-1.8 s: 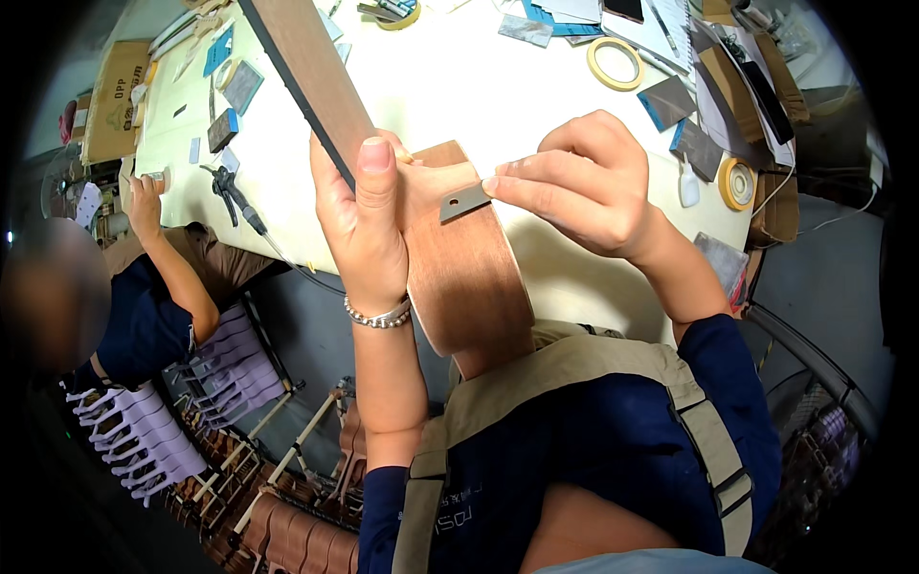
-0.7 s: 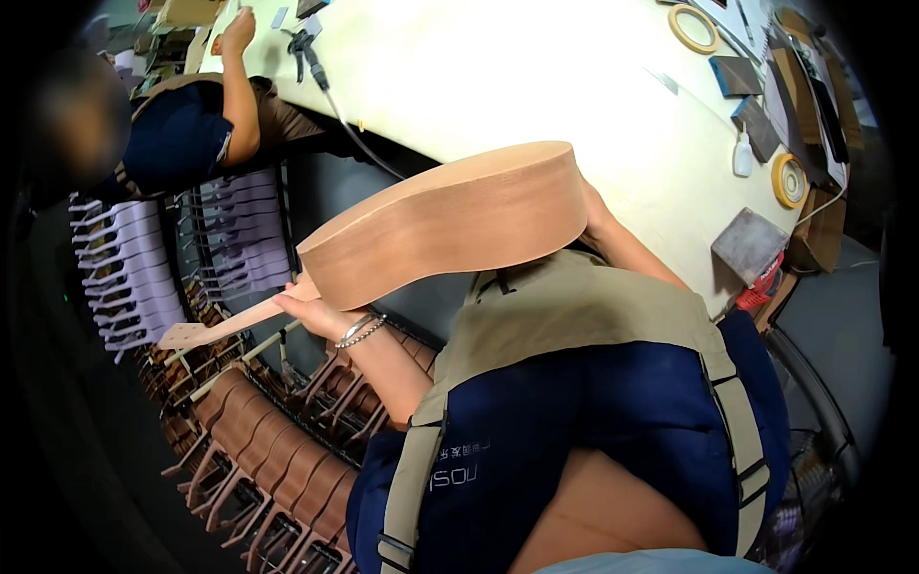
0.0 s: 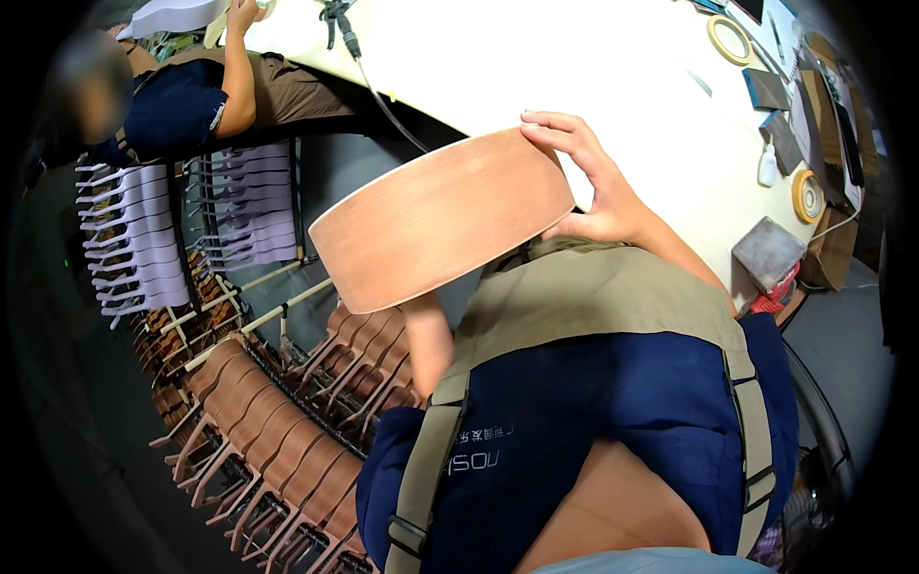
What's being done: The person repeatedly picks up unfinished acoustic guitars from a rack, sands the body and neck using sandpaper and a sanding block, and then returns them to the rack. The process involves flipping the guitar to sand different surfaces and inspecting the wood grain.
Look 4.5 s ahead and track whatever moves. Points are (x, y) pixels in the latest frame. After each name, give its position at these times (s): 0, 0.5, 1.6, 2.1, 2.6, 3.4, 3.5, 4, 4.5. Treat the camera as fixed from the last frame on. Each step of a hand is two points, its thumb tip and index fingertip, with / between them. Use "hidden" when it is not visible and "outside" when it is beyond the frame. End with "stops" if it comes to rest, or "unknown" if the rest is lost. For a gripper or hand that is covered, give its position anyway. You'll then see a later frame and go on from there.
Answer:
unfinished wooden ukulele: (442, 218) (481, 138) (524, 148) (529, 142) (473, 123) (504, 122) (512, 122) (552, 151) (577, 144)
left hand: (373, 229)/(396, 207) (350, 208)/(359, 192) (346, 209)/(317, 123) (363, 213)/(329, 97) (296, 196)/(317, 164) (322, 200)/(347, 170) (324, 195)/(351, 164) (392, 179)/(340, 147) (441, 167)/(378, 132)
right hand: (543, 236)/(527, 130) (623, 156)/(596, 83) (623, 154)/(616, 65) (608, 154)/(606, 67) (627, 115)/(623, 97) (672, 120)/(619, 115) (674, 125)/(623, 119) (658, 128)/(644, 121) (670, 115)/(641, 105)

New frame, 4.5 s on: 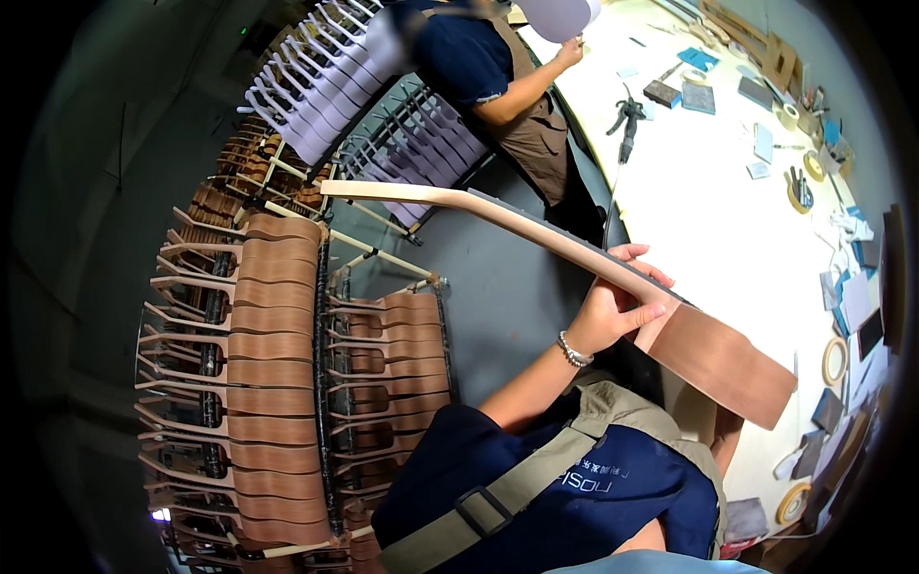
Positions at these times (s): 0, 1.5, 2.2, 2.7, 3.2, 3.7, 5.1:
unfinished wooden ukulele: (711, 359) (478, 361) (431, 319) (395, 275) (394, 267) hidden hidden
left hand: (660, 309)/(645, 250) (456, 312)/(452, 311) (459, 326)/(446, 310) (433, 355)/(432, 361) (406, 328)/(406, 333) (361, 308)/(357, 310) (285, 277)/(292, 279)
right hand: (764, 385)/(752, 364) (679, 331)/(646, 340) (421, 296)/(422, 295) (401, 269)/(399, 267) (377, 284)/(380, 276) (366, 295)/(371, 287) (515, 299)/(528, 297)

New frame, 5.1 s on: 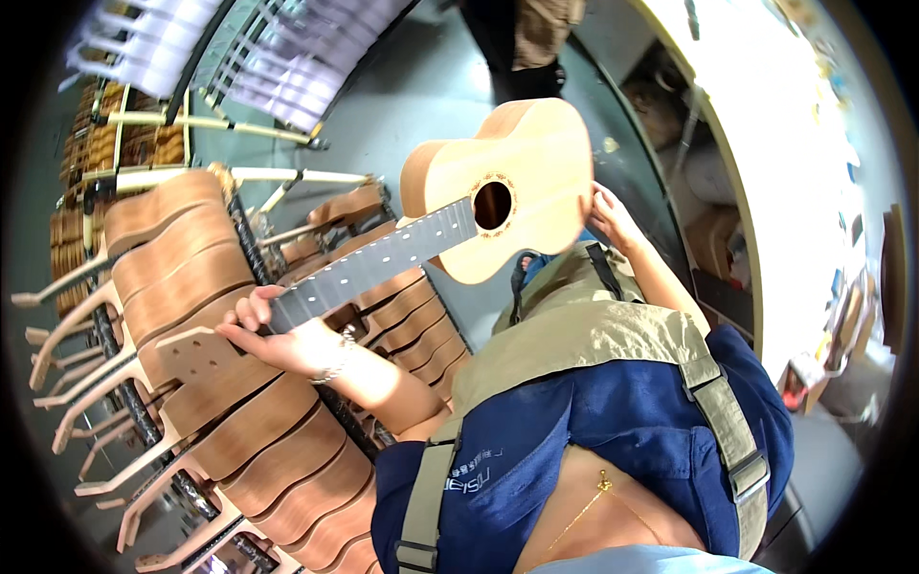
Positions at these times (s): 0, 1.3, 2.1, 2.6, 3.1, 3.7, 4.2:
unfinished wooden ukulele with rosette: (500, 189) (821, 249) (812, 252) (819, 245) (818, 236) (766, 191) (813, 215)
flat metal scraper blade: hidden hidden (836, 264) (836, 264) (820, 249) (803, 236) (792, 247)
left hand: (225, 324)/(243, 320) (794, 200)/(796, 185) (821, 153)/(804, 130) (822, 161)/(810, 136) (757, 134)/(757, 135) (719, 179)/(722, 198) (797, 227)/(802, 194)
right hand: (595, 198)/(588, 189) (827, 303)/(812, 262) (828, 273)/(805, 258) (827, 283)/(810, 261) (839, 289)/(829, 262) (811, 254)/(812, 257) (792, 265)/(801, 261)

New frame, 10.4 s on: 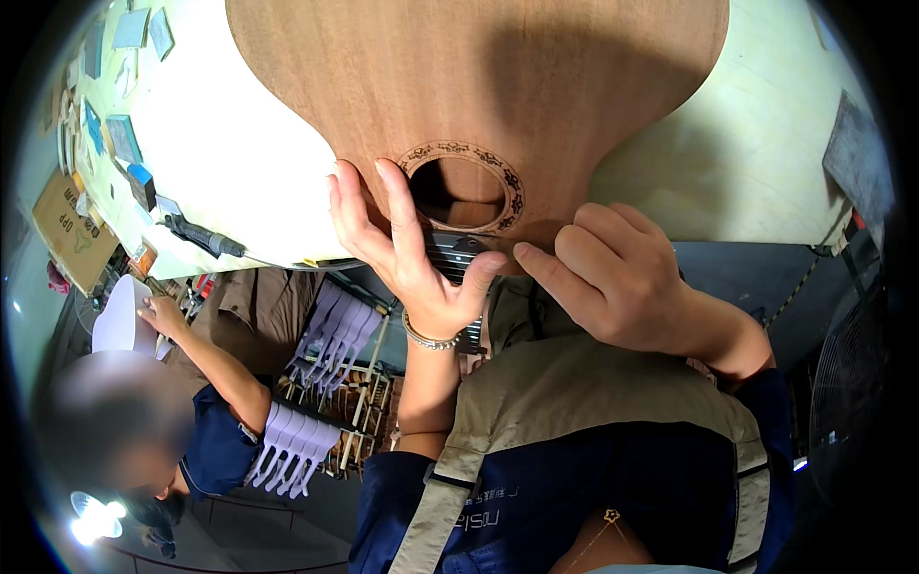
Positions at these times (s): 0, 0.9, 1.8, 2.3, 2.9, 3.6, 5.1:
unfinished wooden ukulele with rosette: hidden (468, 97) (470, 100) (477, 88) (356, 290) (466, 391) (480, 386)
flat metal scraper blade: (508, 250) (507, 257) (512, 244) (791, 61) (791, 66) stops
right hand: (560, 268)/(534, 244) (557, 277)/(533, 260) (560, 267)/(539, 244) (799, 76)/(803, 67) (668, 42)/outside (615, 152)/(576, 49) (593, 516)/outside

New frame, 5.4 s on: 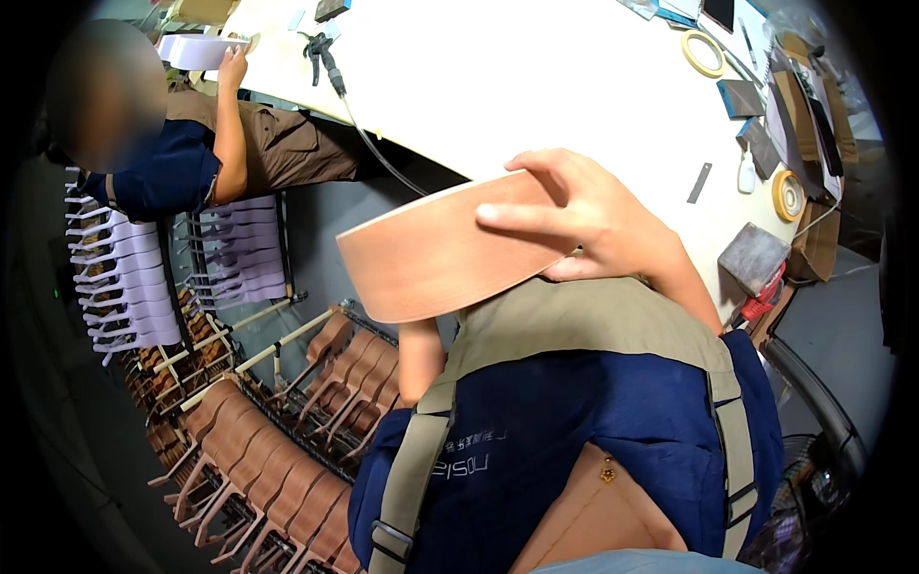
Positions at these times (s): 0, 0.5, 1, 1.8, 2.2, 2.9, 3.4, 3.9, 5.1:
unfinished wooden ukulele with rosette: (457, 247) (464, 175) (463, 192) (456, 140) (455, 153) (490, 146) (477, 148) (480, 153) (546, 195)
red electric palm sander: (754, 265) (754, 265) (754, 265) (754, 265) (754, 265) (754, 265) (754, 265) (754, 265) (724, 258)
left hand: (391, 258)/(404, 240) (364, 239)/(373, 219) (301, 221)/(293, 209) (304, 202)/(303, 169) (315, 230)/(327, 212) (346, 219)/(347, 197) (349, 223)/(351, 203) (360, 227)/(363, 209) (422, 162)/(439, 171)
right hand: (547, 257)/(491, 207) (571, 181)/(558, 116) (557, 199)/(580, 97) (590, 134)/(600, 101) unknown

